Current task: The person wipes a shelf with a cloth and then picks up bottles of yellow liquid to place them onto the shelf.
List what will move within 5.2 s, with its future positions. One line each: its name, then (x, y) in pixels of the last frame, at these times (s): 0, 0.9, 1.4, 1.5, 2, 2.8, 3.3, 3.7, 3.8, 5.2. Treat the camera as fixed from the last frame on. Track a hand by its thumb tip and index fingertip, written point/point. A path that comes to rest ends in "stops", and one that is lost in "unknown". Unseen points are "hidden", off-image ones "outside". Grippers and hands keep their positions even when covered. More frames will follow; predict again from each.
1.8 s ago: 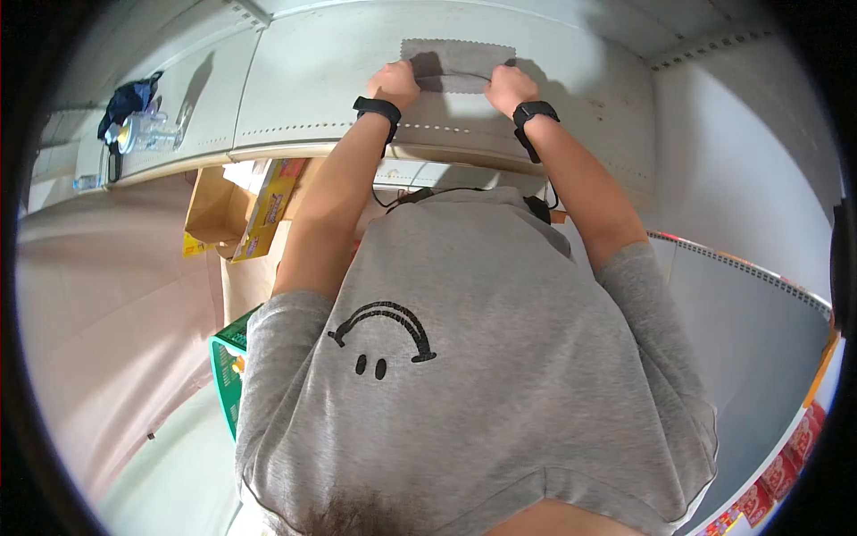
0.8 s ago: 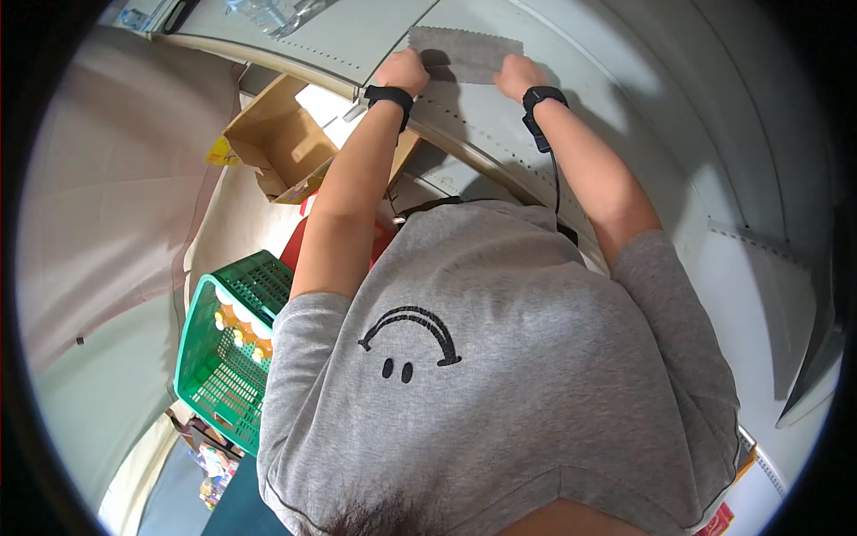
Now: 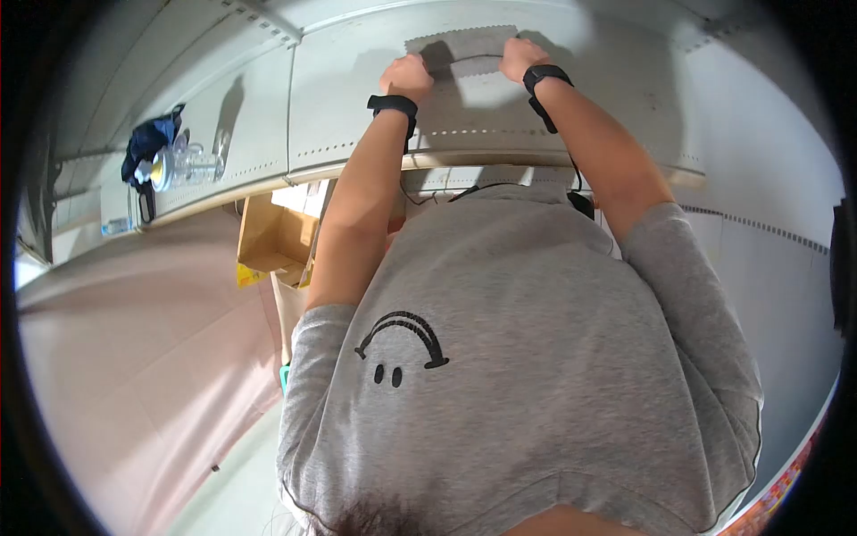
gray cloth with zigzag edges: (463, 51) (641, 87) (640, 95) (628, 92) (583, 92) stops
left hand: (422, 75)/(422, 70) (611, 90)/(608, 84) (609, 97)/(605, 93) (599, 97)/(596, 92) (561, 80)/(568, 77) (690, 477)/(693, 450) (577, 197)/(563, 225) (625, 212)/(591, 229) (644, 192)/(608, 221) (536, 85)/(535, 85)
right hand: (506, 61)/(513, 59) (670, 114)/(667, 112) (666, 125)/(666, 125) (655, 121)/(656, 122) (566, 111)/(561, 113) (662, 311)/(635, 283) (682, 310)/(655, 282) (646, 332)/(639, 287) (696, 308)/(664, 272) (553, 97)/(548, 89)

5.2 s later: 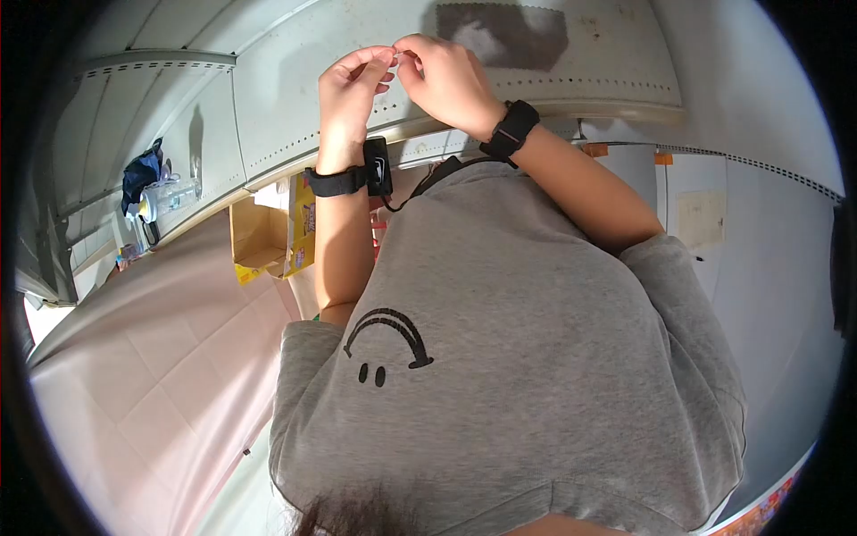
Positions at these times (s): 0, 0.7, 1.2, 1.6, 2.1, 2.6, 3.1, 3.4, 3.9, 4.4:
left hand: (386, 55)/(392, 54) (389, 65)/(398, 56) (363, 69)/(368, 63) (368, 69)/(377, 67) (386, 72)/(397, 67) (406, 79)/(410, 75) (369, 72)/(377, 70) (370, 73)/(380, 70) (343, 58)/(346, 84) (349, 55)/(350, 82)
right hand: (407, 60)/(403, 53) (412, 58)/(404, 59) (409, 62)/(411, 58) (404, 67)/(411, 67) (406, 71)/(401, 70) (414, 75)/(416, 76) (413, 84)/(422, 88) (412, 81)/(422, 85) (419, 81)/(426, 85) (431, 75)/(442, 85)

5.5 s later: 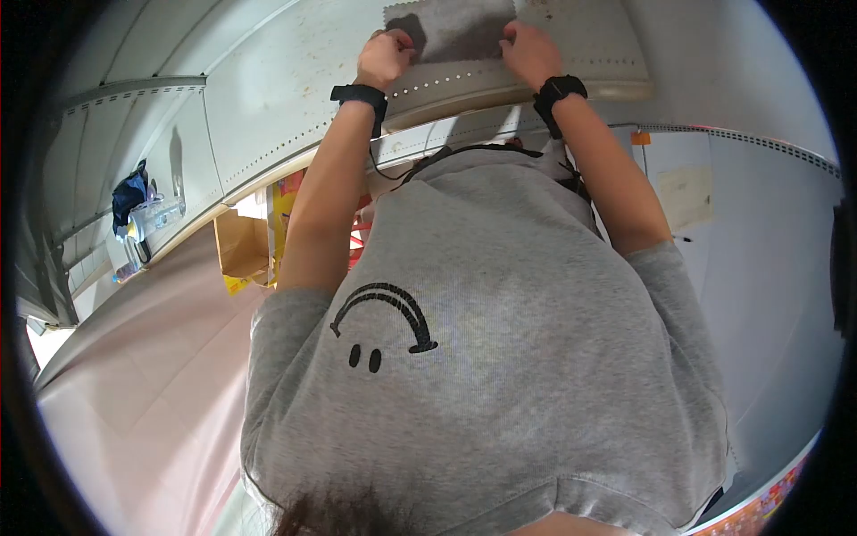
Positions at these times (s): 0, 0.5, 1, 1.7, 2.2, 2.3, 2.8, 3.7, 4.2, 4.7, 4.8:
gray cloth with zigzag edges: (453, 29) (397, 62) (265, 138) (249, 153) (331, 101) (363, 91) (516, 59) (584, 39) (480, 29) (318, 57) (290, 74)
left hand: (412, 51)/(408, 43) (363, 89)/(361, 83) (262, 162)/(259, 161) (247, 176)/(245, 176) (308, 130)/(307, 128) (334, 119)/(332, 117) (463, 75)/(461, 70) (534, 47)/(533, 38) (433, 51)/(429, 42) (304, 87)/(302, 83) (279, 99)/(278, 98)
right hand: (505, 43)/(509, 33) (450, 61)/(451, 58) (304, 121)/(305, 114) (287, 136)/(291, 127) (384, 96)/(389, 91) (417, 92)/(423, 86) (559, 73)/(562, 70) (623, 66)/(627, 65) (531, 40)/(537, 39) (360, 36)/(364, 32) (326, 49)/(327, 45)

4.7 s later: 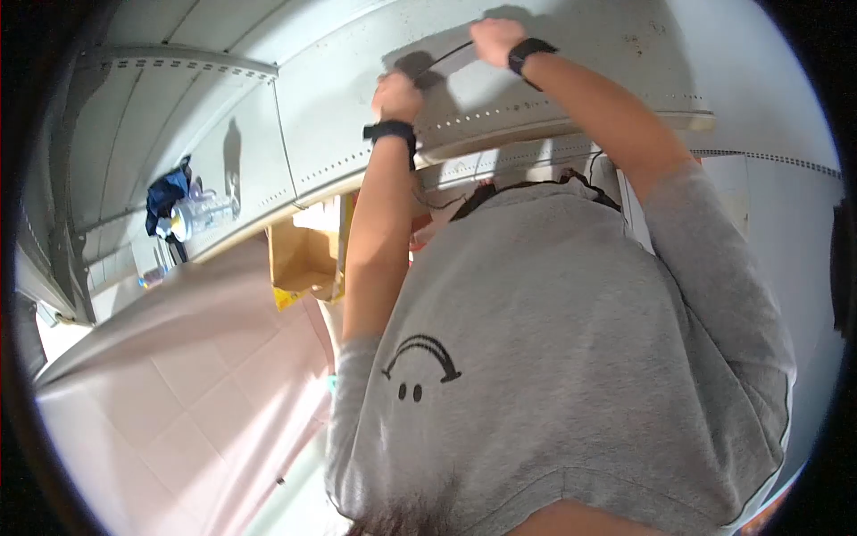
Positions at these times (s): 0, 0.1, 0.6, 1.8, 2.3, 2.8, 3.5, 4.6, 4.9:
gray cloth with zigzag edges: (437, 58) (403, 70) (360, 88) (661, 54) (640, 48) (481, 46) (332, 95) (543, 33) (617, 45)
left hand: (408, 89)/(403, 84) (377, 97)/(374, 97) (339, 119)/(336, 120) (626, 49)/(622, 45) (605, 48)/(598, 45) (451, 76)/(447, 74) (317, 125)/(312, 124) (508, 53)/(502, 47) (585, 51)/(577, 46)
right hand: (485, 44)/(485, 41) (445, 51)/(442, 48) (399, 75)/(393, 69) (692, 83)/(693, 73) (673, 74)/(673, 64) (536, 47)/(532, 43) (364, 82)/(362, 81) (590, 45)/(592, 41) (654, 70)/(656, 65)

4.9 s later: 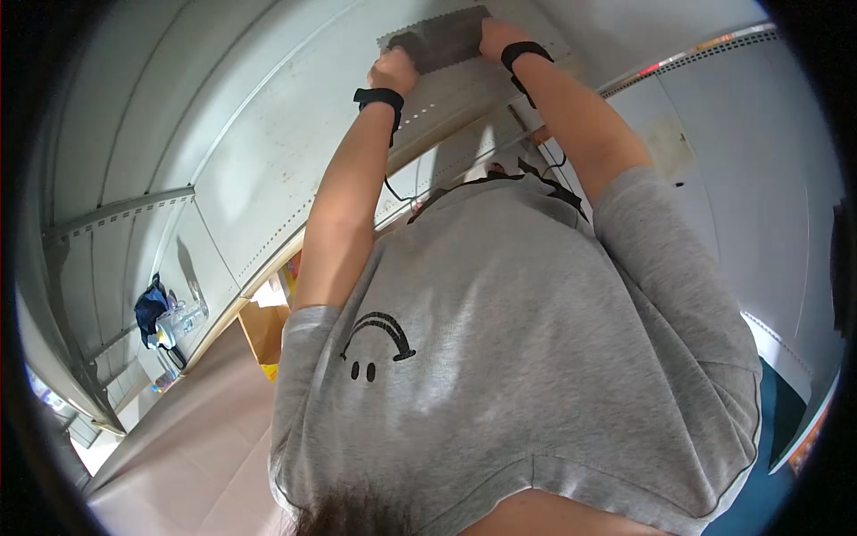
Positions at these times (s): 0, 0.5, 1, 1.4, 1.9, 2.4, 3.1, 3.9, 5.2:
gray cloth with zigzag edges: (438, 40) (456, 60) (347, 90) (314, 164) (244, 223) (236, 230) (256, 193) (319, 125) (465, 34)
left hand: (408, 66)/(401, 64) (423, 87)/(413, 82) (323, 121)/(319, 119) (291, 194)/(290, 190) (239, 249)/(237, 244) (227, 249)/(226, 244) (250, 222)/(251, 217) (305, 159)/(306, 152) (437, 65)/(435, 63)
right hand: (487, 42)/(490, 36) (504, 59)/(507, 54) (388, 65)/(388, 66) (348, 141)/(350, 135) (267, 209)/(269, 206) (244, 207)/(244, 204) (280, 176)/(280, 173) (359, 102)/(356, 100) (521, 37)/(517, 32)

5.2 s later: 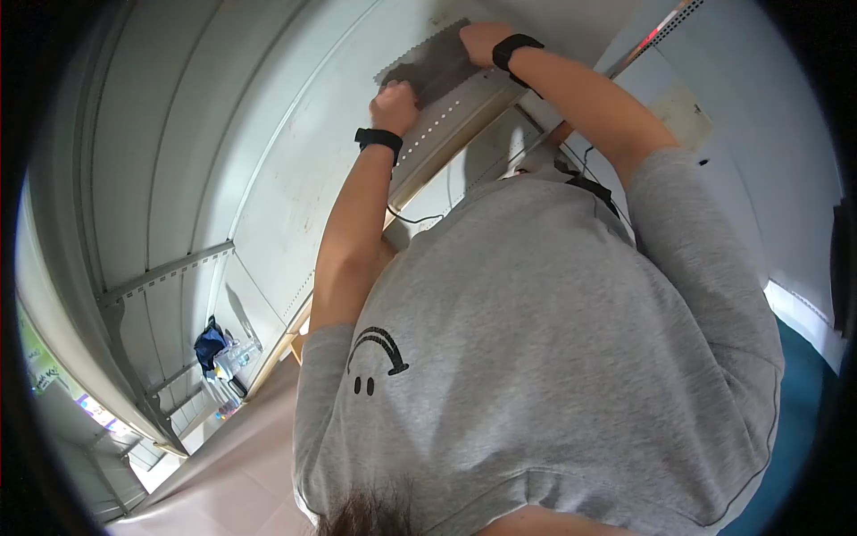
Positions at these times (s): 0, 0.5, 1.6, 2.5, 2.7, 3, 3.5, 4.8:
gray cloth with zigzag edges: (428, 64) (450, 71) (415, 91) (351, 181) (352, 199) (333, 210) (305, 260) (286, 294)
left hand: (412, 102)/(410, 100) (433, 111)/(431, 106) (395, 125)/(393, 122) (337, 213)/(340, 207) (337, 231)/(339, 224) (321, 240)/(322, 233) (300, 284)/(301, 280) (285, 314)/(285, 310)
right hand: (483, 51)/(479, 46) (502, 58)/(500, 55) (464, 74)/(464, 71) (384, 148)/(382, 146) (384, 179)/(383, 173) (358, 181)/(357, 177) (328, 247)/(327, 244) (299, 288)/(299, 284)

